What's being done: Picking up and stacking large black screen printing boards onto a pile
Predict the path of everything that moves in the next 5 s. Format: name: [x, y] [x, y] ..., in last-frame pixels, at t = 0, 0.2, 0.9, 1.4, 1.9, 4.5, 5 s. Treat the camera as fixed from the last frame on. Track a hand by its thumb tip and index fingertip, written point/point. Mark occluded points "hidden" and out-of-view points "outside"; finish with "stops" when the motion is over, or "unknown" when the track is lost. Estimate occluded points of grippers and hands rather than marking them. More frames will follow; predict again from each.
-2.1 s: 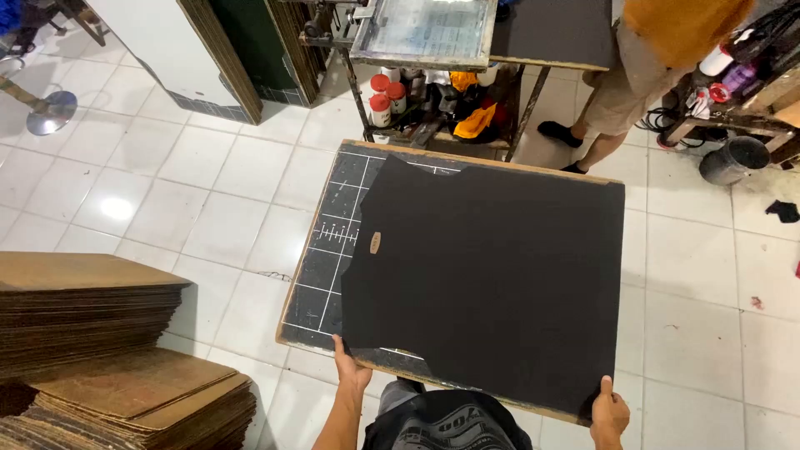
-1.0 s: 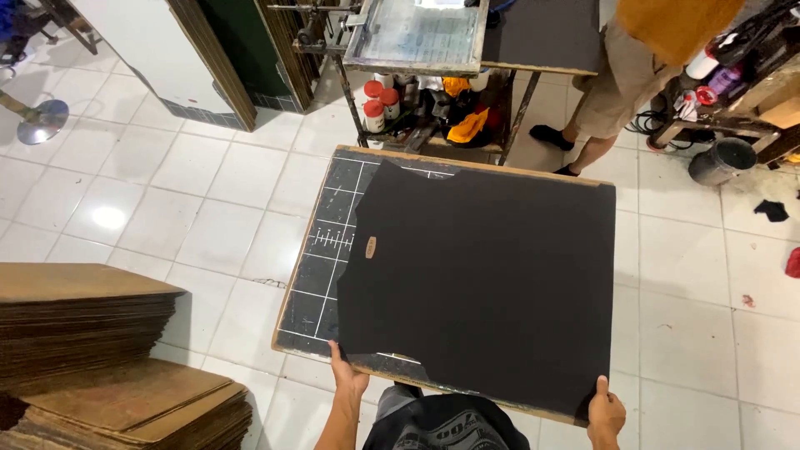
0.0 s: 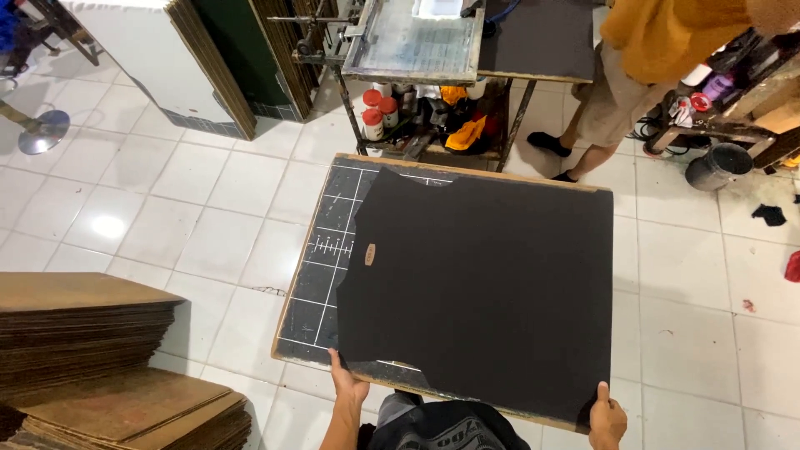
left hand: [330, 347]/[352, 338] [330, 346]/[353, 338] [331, 347]/[354, 341] [329, 346]/[352, 338] [329, 348]/[354, 340] [333, 345]/[366, 351] [332, 343]/[366, 352]

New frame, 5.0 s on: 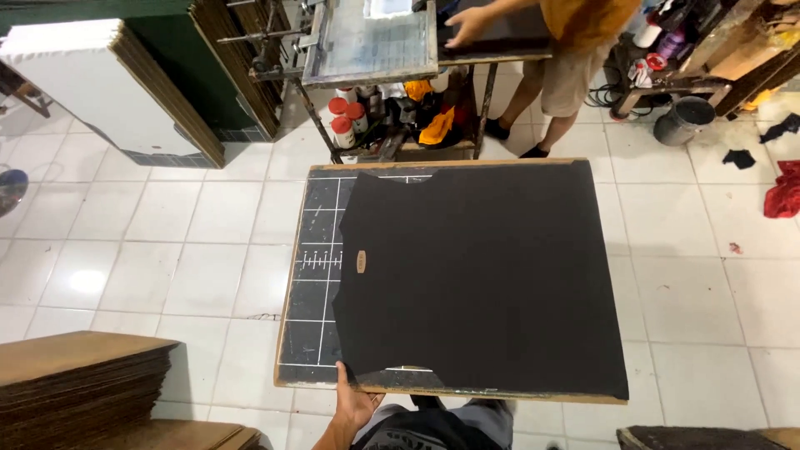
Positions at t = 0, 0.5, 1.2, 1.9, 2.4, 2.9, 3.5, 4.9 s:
left hand: [337, 361]/[373, 364] [337, 363]/[373, 365] [341, 366]/[369, 362] [341, 368]/[359, 354] stops

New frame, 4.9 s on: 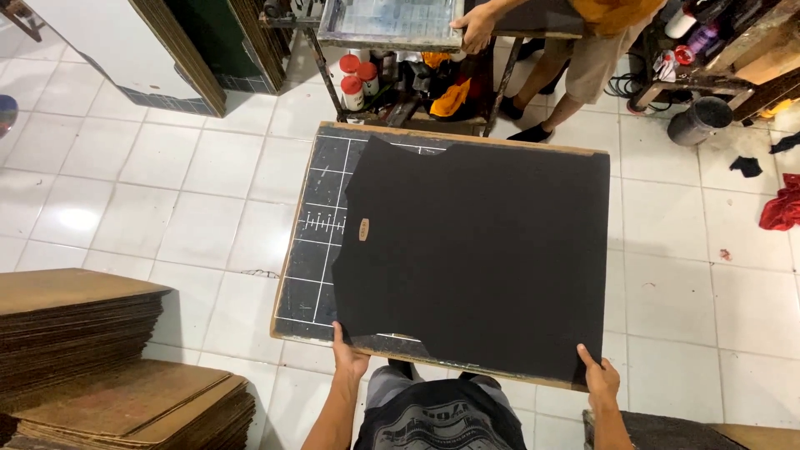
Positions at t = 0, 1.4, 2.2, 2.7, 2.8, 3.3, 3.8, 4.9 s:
gridded printing board with black fabric: [450, 252] [450, 255] [451, 253] [451, 220] [454, 207] [470, 140] [474, 128] [472, 23]
left hand: [335, 320]/[356, 314] [333, 321]/[355, 316] [329, 319]/[353, 313] [320, 281]/[345, 270] [323, 261]/[346, 257] [333, 196]/[353, 200] [337, 183]/[354, 190] [338, 252]/[347, 259]
right hand: [580, 348]/[604, 361] [595, 346]/[599, 376] [598, 348]/[594, 375] [598, 310]/[591, 328] [599, 291]/[597, 310] [612, 224]/[616, 246] [622, 213]/[621, 232] [538, 296]/[537, 274]

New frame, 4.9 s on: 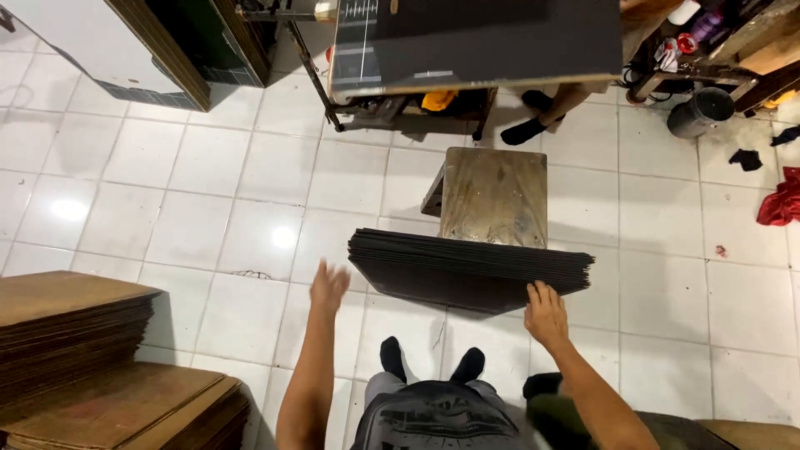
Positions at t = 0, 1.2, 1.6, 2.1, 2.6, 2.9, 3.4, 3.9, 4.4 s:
gridded printing board with black fabric: [460, 286] [452, 302] [404, 294] [387, 228] [445, 235] [439, 245] stops
left hand: [324, 260]/[333, 266] [356, 368]/[361, 381] [364, 360]/[369, 367] [376, 352]/[381, 363] [303, 329]/[326, 314] [307, 319]/[332, 306] stops
right hand: [529, 303]/[528, 281] [532, 307]/[541, 303] [438, 274]/[461, 273] [559, 252]/[587, 269] [599, 310]/[601, 331] [581, 315]/[583, 330] [577, 332]/[586, 345] [580, 331]/[593, 355] [585, 332]/[593, 358]

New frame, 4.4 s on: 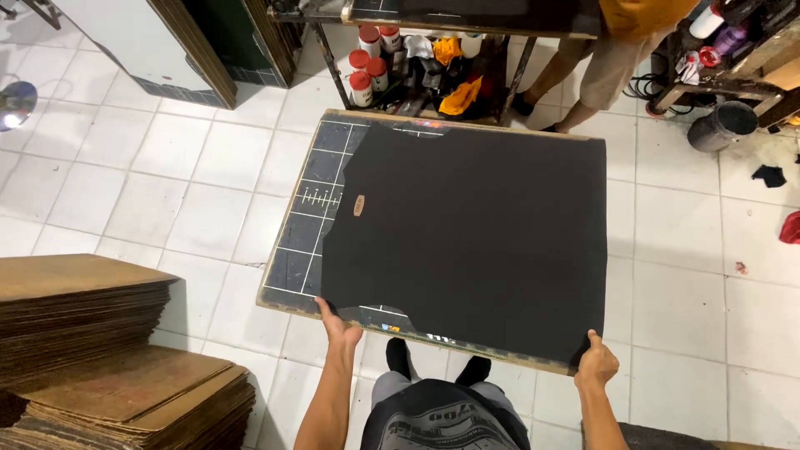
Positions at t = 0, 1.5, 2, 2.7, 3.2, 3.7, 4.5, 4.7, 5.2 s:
gridded printing board with black fabric: [445, 238] [486, 63] [481, 27] stops
left hand: [315, 296]/[339, 290] [352, 101]/[372, 124] [350, 357]/[352, 371] [367, 338]/[365, 344] [362, 389]/[363, 401] [356, 355]/[356, 363] [362, 367]/[364, 373] [363, 365]/[365, 372] [383, 360]/[385, 368]
right hand: [591, 332]/[598, 357] [680, 167]/[661, 176] [547, 316]/[557, 288] [563, 301]/[566, 282] [547, 303]/[560, 302] [550, 301]/[558, 299] [544, 299]/[554, 299] [545, 299]/[554, 300] [525, 299]/[544, 295]

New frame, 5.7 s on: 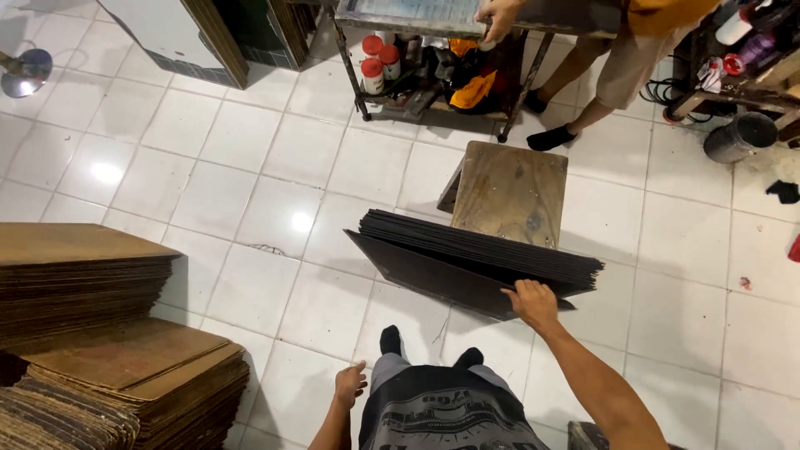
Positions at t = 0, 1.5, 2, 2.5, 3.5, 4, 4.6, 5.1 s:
gridded printing board with black fabric: [448, 280] [425, 245] [435, 225] [463, 195] [466, 194] [463, 193] [473, 213] [500, 230]
left hand: [366, 359]/[367, 367] [343, 398]/[358, 371] [312, 351]/[333, 327] [297, 232]/[328, 228] [298, 221]/[330, 217] [293, 214]/[327, 214] [314, 238]/[343, 235] [273, 210]/[302, 225]
right hand: [501, 287]/[519, 291] [579, 219]/[591, 232] [594, 250]/[600, 266] [594, 295]/[593, 311] [594, 303]/[593, 319] [591, 304]/[591, 319] [462, 308]/[455, 307] [479, 314]/[479, 309]

